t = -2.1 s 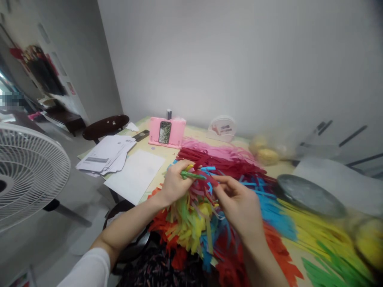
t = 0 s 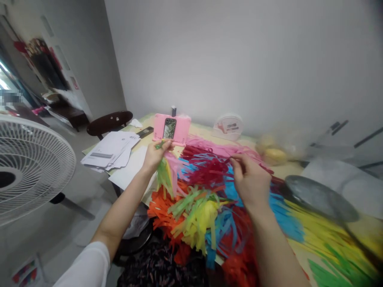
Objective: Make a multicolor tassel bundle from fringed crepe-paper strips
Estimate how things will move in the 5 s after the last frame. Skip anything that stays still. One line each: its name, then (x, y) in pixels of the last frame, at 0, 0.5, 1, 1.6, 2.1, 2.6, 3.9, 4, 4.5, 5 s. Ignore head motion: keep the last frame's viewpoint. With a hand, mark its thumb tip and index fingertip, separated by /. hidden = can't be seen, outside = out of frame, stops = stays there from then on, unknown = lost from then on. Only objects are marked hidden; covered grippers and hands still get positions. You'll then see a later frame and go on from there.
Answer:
multicolor crepe-paper tassel bundle: (189, 195) (191, 203) (195, 213) (192, 205) (190, 205) (187, 204) (191, 211) (191, 210) (190, 208) (193, 211)
thin white ribbon: (221, 162) (219, 179) (215, 174) (209, 168) hidden hidden (218, 178) (231, 182) (216, 181) (201, 181)
left hand: (174, 141)/(176, 142) (206, 166)/(203, 164) (205, 179)/(212, 178) (199, 175)/(203, 166) (200, 184)/(201, 171) (203, 182)/(199, 177) (200, 181)/(197, 185) (195, 178)/(196, 181) (198, 180)/(200, 182) (197, 176)/(197, 175)
right hand: (230, 160)/(228, 159) (219, 168)/(217, 166) (209, 174)/(209, 168) (214, 166)/(214, 165) (196, 171)/(195, 172) (199, 168)/(201, 171) (243, 168)/(246, 175) (263, 169)/(267, 177) (204, 177)/(203, 178) (200, 181)/(201, 187)

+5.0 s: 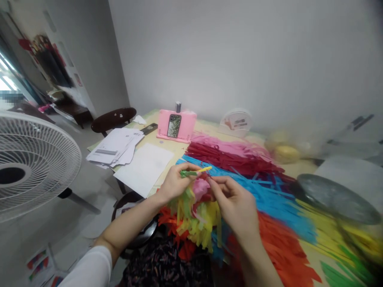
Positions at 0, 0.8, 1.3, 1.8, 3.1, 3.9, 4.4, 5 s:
thin white ribbon: (208, 179) (212, 182) hidden hidden (206, 180) (246, 164) (276, 188) (315, 220)
left hand: (203, 173)/(203, 173) (209, 185)/(210, 182) (203, 175)/(205, 176) (201, 171)/(207, 166) (199, 173)/(203, 171) (200, 167)/(205, 167) (193, 169)/(196, 170) (263, 202)/(270, 183)
right hand: (207, 179)/(208, 184) (215, 175)/(216, 177) unknown

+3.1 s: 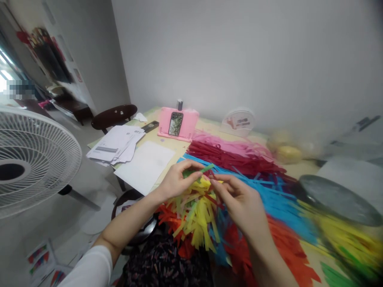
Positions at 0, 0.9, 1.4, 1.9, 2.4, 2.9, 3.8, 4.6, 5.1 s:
thin white ribbon: (209, 179) (252, 165) (283, 190) (323, 223) outside (265, 182) (198, 169) (164, 167) (217, 187)
left hand: (203, 173)/(206, 170) (203, 166)/(208, 166) (195, 168)/(198, 169) (268, 203)/(275, 184) (297, 230)/(279, 237) (217, 133)/(209, 142) (144, 125)/(136, 147) (108, 146)/(108, 159) (132, 170)/(128, 170)
right hand: (210, 180)/(210, 182) (347, 145)/(363, 149) unknown

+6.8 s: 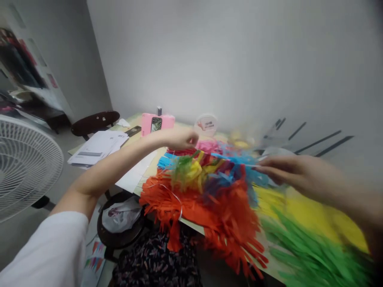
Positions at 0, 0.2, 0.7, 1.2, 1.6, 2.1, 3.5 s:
multicolor crepe-paper tassel bundle: (212, 177) (209, 192) (217, 212) (223, 215) (221, 207) (209, 198) (184, 185)
thin white ribbon: (224, 158) (229, 168) (247, 174) (251, 175) (242, 172) (229, 169) (227, 214)
left hand: (192, 152)/(192, 153) (211, 170)/(214, 165) (235, 186)/(218, 182) (227, 169)/(207, 173) (210, 165)/(203, 166) (200, 159)/(191, 158) (208, 186)/(207, 185)
right hand: (248, 171)/(255, 179) (248, 166)/(249, 172) (257, 174)/(253, 178) (275, 176)/(273, 182) (272, 178)/(269, 183) unknown

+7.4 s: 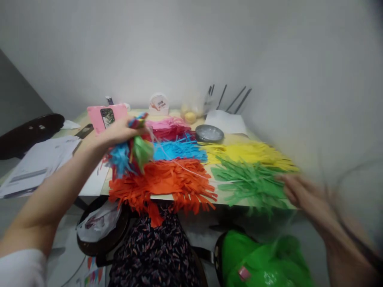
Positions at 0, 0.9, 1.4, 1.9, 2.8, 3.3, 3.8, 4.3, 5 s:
multicolor crepe-paper tassel bundle: (130, 151) (134, 166) (134, 169) (135, 173) (138, 188) (131, 178) (138, 173) (130, 190) (128, 199)
thin white ribbon: (194, 172) (169, 160) (156, 153) (151, 145) (149, 152) (152, 148) (154, 147) (138, 156) (112, 171)
left hand: (147, 132)/(138, 131) (143, 141)/(135, 145) unknown
right hand: (277, 175)/(274, 183) (197, 163)/(202, 171) (236, 153)/(239, 161) (150, 136)/(147, 137) (142, 166)/(143, 160) (166, 153)/(176, 163) (150, 141)/(154, 144) (144, 168)/(147, 172) (118, 170)/(118, 170)

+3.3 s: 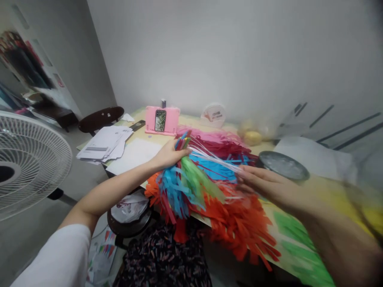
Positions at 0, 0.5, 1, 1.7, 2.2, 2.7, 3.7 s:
multicolor crepe-paper tassel bundle: (180, 180) (182, 177) (172, 190) (172, 199) (152, 183) (140, 179) (153, 172)
thin white ribbon: (212, 158) (212, 157) (191, 161) (162, 167) (145, 156) (139, 155) (153, 154)
left hand: (193, 152)/(188, 155) (203, 171)/(209, 170) (190, 175)/(192, 176) (169, 163)/(174, 161) (147, 150)/(155, 152) (143, 149)/(149, 150) (114, 160)/(111, 151)
right hand: (233, 169)/(240, 185) (214, 150)/(216, 155) (198, 176)/(199, 181) (169, 168)/(167, 167) (155, 177)/(149, 164) (145, 176)/(140, 158) (147, 167)/(151, 159)

